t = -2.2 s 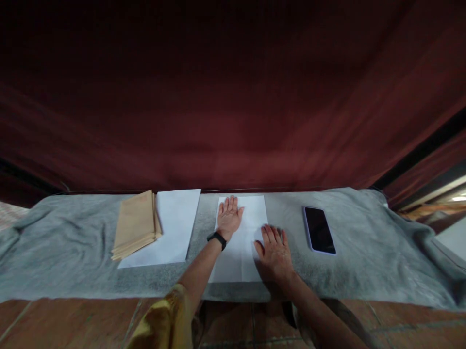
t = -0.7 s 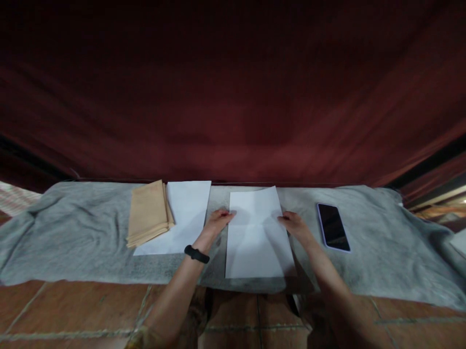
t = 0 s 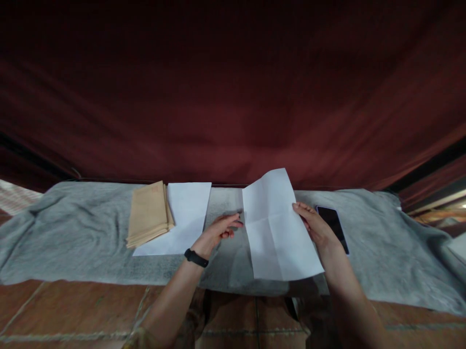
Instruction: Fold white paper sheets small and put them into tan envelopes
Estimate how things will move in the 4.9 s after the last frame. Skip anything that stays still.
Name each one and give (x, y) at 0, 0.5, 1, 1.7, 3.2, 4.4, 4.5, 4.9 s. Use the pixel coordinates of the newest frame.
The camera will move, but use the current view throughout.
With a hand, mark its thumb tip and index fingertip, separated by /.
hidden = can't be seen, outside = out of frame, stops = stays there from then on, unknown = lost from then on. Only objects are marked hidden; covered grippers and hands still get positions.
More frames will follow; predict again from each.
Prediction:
creased white paper sheet: (275, 223) (272, 218) (259, 209) (252, 236) stops
left hand: (241, 215)/(240, 221) (247, 212)/(241, 213) (234, 229)/(232, 226) (227, 227)/(235, 223) (238, 212)/(232, 200) (241, 228)/(237, 213) stops
right hand: (295, 210)/(296, 208) (296, 203)/(297, 206) (286, 219)/(284, 220) (287, 237)/(277, 239) (250, 220)/(254, 207) (244, 240)/(246, 223) (243, 247)/(245, 228) (258, 247)/(264, 229)

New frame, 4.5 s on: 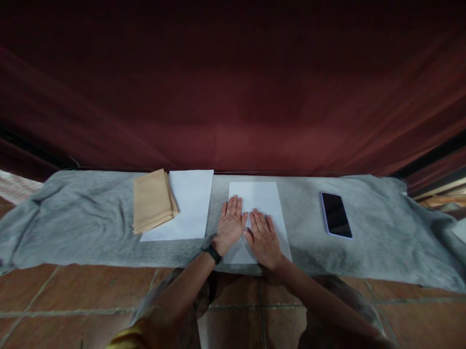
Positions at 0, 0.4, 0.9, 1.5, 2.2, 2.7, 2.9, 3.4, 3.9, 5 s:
creased white paper sheet: (253, 219) (254, 219) (255, 220) (255, 220) (256, 220) (257, 206) (257, 202) (256, 203) stops
left hand: (245, 214)/(241, 199) (245, 217)/(240, 203) (249, 249)/(247, 227) (238, 266)/(247, 245) (233, 260)/(246, 244) (235, 218)/(234, 212) (236, 208)/(233, 200) (234, 210)/(230, 195) (233, 213)/(234, 202) (243, 205)/(235, 193)
right hand: (247, 232)/(249, 215) (262, 232)/(267, 215) (269, 232)/(272, 214) (289, 230)/(282, 217) (294, 241)/(281, 218) (283, 220)/(277, 222) (283, 215)/(279, 218) (283, 214)/(282, 205) (283, 213)/(280, 206) (266, 205)/(274, 193)

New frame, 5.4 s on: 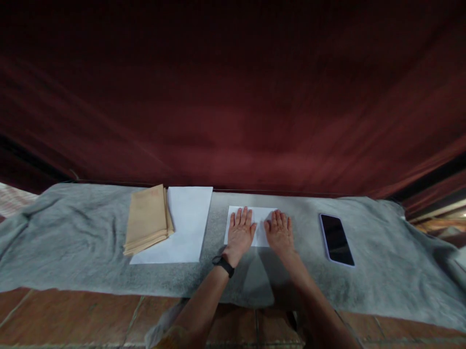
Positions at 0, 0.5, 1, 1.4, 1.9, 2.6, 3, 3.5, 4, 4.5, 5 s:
left hand: (254, 225)/(252, 211) (247, 224)/(246, 210) (240, 222)/(235, 210) (241, 220)/(234, 208) (236, 220)/(229, 208) (233, 224)/(233, 222) (252, 236)/(251, 219) (259, 242)/(256, 226) (263, 248)/(259, 228) (254, 240)/(248, 224) (250, 226)/(250, 213)
right hand: (267, 223)/(272, 212) (253, 222)/(255, 211) (268, 223)/(275, 211) (264, 221)/(270, 208) (266, 223)/(273, 211) (267, 223)/(274, 211) (262, 227)/(265, 213) (261, 233)/(261, 218) (267, 234)/(270, 218) (274, 230)/(281, 217) (255, 225)/(255, 215)

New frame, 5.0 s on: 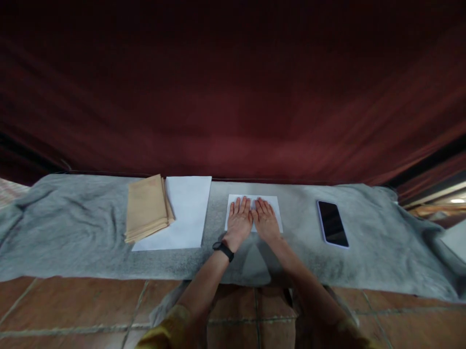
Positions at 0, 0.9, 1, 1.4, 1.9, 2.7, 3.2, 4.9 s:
left hand: (249, 213)/(249, 201) (237, 208)/(230, 197) (240, 209)/(235, 196) (248, 216)/(246, 202) (236, 213)/(230, 201) (246, 208)/(243, 197) (244, 208)/(239, 196) (235, 196)/(236, 196)
right hand: (254, 212)/(254, 203) (271, 209)/(279, 200) (269, 210)/(276, 200) (254, 217)/(257, 205) (261, 217)/(268, 203) (263, 216)/(269, 204) (251, 214)/(253, 201) (248, 221)/(248, 203)

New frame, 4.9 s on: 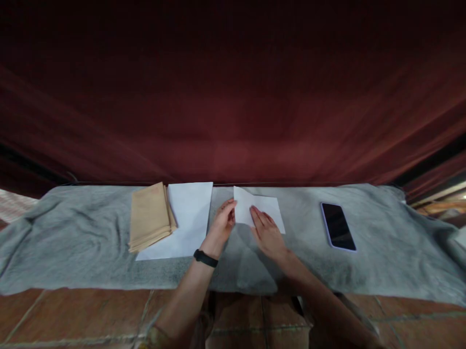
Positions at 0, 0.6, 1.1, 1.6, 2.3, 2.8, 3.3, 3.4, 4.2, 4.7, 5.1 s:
creased white paper sheet: (257, 210) (261, 210) (259, 219) stops
left hand: (236, 202)/(238, 201) (246, 220)/(243, 206) (239, 222)/(236, 202) (243, 222)/(245, 208) (263, 236)/(263, 221) (248, 218)/(256, 216) (259, 217)/(256, 205) (256, 217)/(254, 204) (258, 220)/(258, 206) (256, 221)/(259, 208) (259, 236)/(261, 221)
right hand: (250, 227)/(250, 208) (281, 211)/(280, 207) (287, 228)/(283, 214) (286, 230)/(280, 219) (257, 218)/(253, 210) (255, 217)/(253, 207) (263, 217)/(262, 205) (265, 216)/(266, 205) (274, 217)/(276, 206) (262, 219)/(259, 209) (263, 218)/(260, 208)

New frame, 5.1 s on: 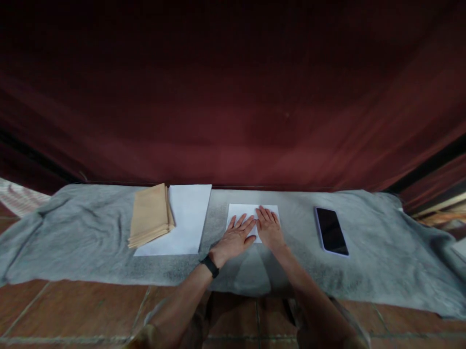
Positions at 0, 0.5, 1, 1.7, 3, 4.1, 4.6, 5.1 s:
left hand: (255, 238)/(257, 223) (248, 223)/(250, 213) (250, 221)/(253, 209) (254, 223)/(253, 210) (241, 217)/(236, 205) (265, 245)/(261, 227) (254, 232)/(259, 230) (252, 223)/(246, 209)
right hand: (259, 221)/(257, 211) (254, 222)/(251, 212) (256, 219)/(256, 208) (261, 220)/(266, 208) (265, 223)/(272, 211) (255, 220)/(253, 211) (255, 218)/(254, 208) (259, 217)/(262, 206)

